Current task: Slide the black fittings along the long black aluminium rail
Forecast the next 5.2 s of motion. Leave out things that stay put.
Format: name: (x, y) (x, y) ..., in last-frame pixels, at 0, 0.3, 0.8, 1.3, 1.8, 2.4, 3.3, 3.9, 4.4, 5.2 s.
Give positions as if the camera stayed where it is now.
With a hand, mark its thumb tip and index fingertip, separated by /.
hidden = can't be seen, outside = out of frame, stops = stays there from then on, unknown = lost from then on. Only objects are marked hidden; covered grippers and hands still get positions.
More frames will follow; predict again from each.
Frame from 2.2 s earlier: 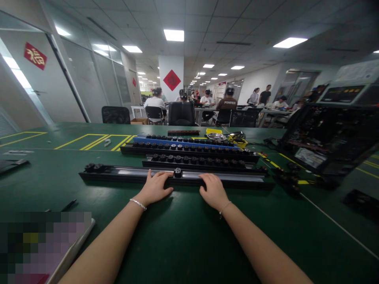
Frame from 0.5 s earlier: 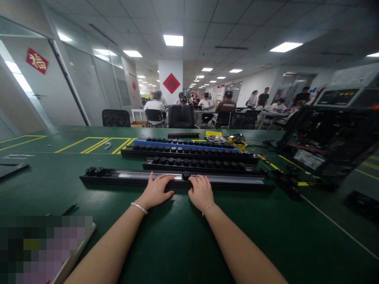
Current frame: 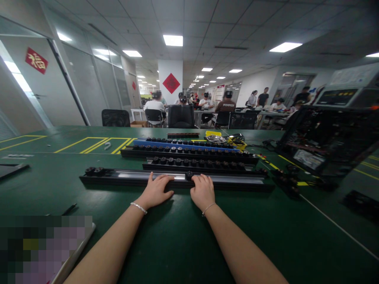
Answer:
black plastic rail fitting: (189, 175) (190, 175) (194, 176) (196, 176) (197, 176) (198, 176) (203, 176) (206, 176) (209, 176) (213, 176)
right hand: (195, 187)/(191, 179) (196, 187)/(192, 180) (195, 182)/(196, 182) (194, 177)/(199, 177) (196, 177)/(199, 178) (197, 177)/(200, 179) (202, 178)/(205, 179) (205, 178)/(207, 179) (207, 178)/(209, 179) (211, 178)/(214, 179)

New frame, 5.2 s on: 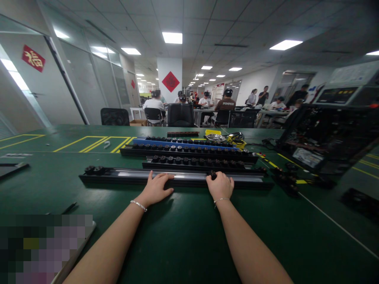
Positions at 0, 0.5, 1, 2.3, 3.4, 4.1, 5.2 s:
black plastic rail fitting: (213, 174) (216, 175) (217, 175) (218, 175) (233, 176) (234, 176) (242, 176)
right hand: (211, 176)/(214, 178) (214, 176)/(216, 177) (214, 176)/(216, 179) (217, 176)/(219, 178) (230, 177)/(232, 179) (230, 177)/(234, 178) (238, 177)/(242, 178)

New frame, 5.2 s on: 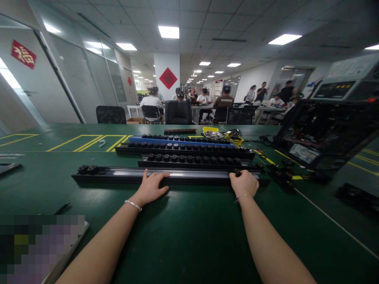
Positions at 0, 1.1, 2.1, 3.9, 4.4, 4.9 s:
black plastic rail fitting: (238, 173) (249, 174) (257, 174) hidden (273, 175) (277, 172)
right hand: (235, 174)/(239, 174) (245, 174)/(249, 174) (253, 175)/(256, 174) unknown

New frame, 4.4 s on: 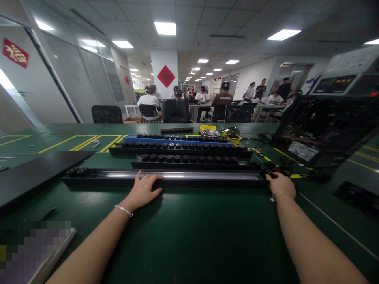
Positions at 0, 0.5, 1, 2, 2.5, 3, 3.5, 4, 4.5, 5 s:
black plastic rail fitting: (83, 171) (83, 171) (83, 171) (89, 171) (91, 171) (94, 172) (99, 171) (104, 172) (109, 173) (111, 174)
left hand: (160, 189)/(162, 179) (160, 189)/(163, 179) (121, 167)/(108, 161) unknown
right hand: (266, 175)/(271, 175) (272, 172)/(274, 173) (245, 174)/(241, 171) (249, 176)/(244, 172) stops

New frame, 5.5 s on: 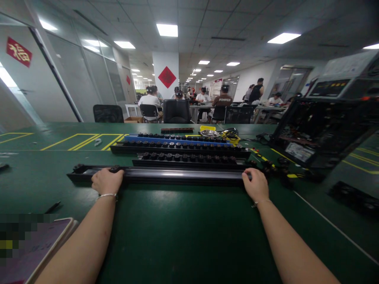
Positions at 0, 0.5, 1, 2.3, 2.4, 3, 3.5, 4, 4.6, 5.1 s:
black plastic rail fitting: (115, 170) (117, 169) (121, 169) (130, 170) (131, 169) (136, 170) (137, 169) (138, 169) (142, 170) (145, 170)
left hand: (124, 170)/(113, 170) (125, 169)/(114, 170) (129, 169)/(119, 170) (137, 170)/(128, 171) (138, 170)/(129, 170) (142, 171)/(133, 171) (143, 171)/(135, 171) (144, 171)/(136, 171) (148, 171)/(139, 171) (151, 170)/(143, 171)
right hand: (244, 174)/(243, 174) (230, 180)/(232, 181) stops

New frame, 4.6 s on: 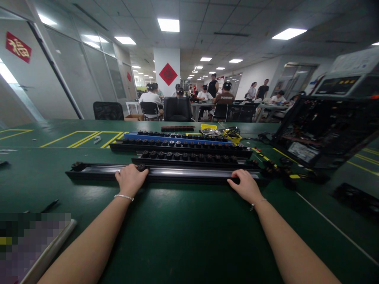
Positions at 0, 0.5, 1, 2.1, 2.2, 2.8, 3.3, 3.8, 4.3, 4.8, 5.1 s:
black plastic rail fitting: (141, 168) (144, 168) (148, 168) (155, 169) (156, 169) (160, 169) (163, 169) (166, 170) (168, 170) stops
left hand: (147, 169)/(138, 170) (150, 169)/(142, 170) (154, 169)/(146, 170) (158, 170)/(152, 172) (158, 170)/(153, 171) (160, 171)/(156, 170) (162, 172)/(159, 171) (162, 173)/(160, 173) (163, 175)/(162, 174) (163, 177)/(164, 175) (163, 176)/(166, 174)

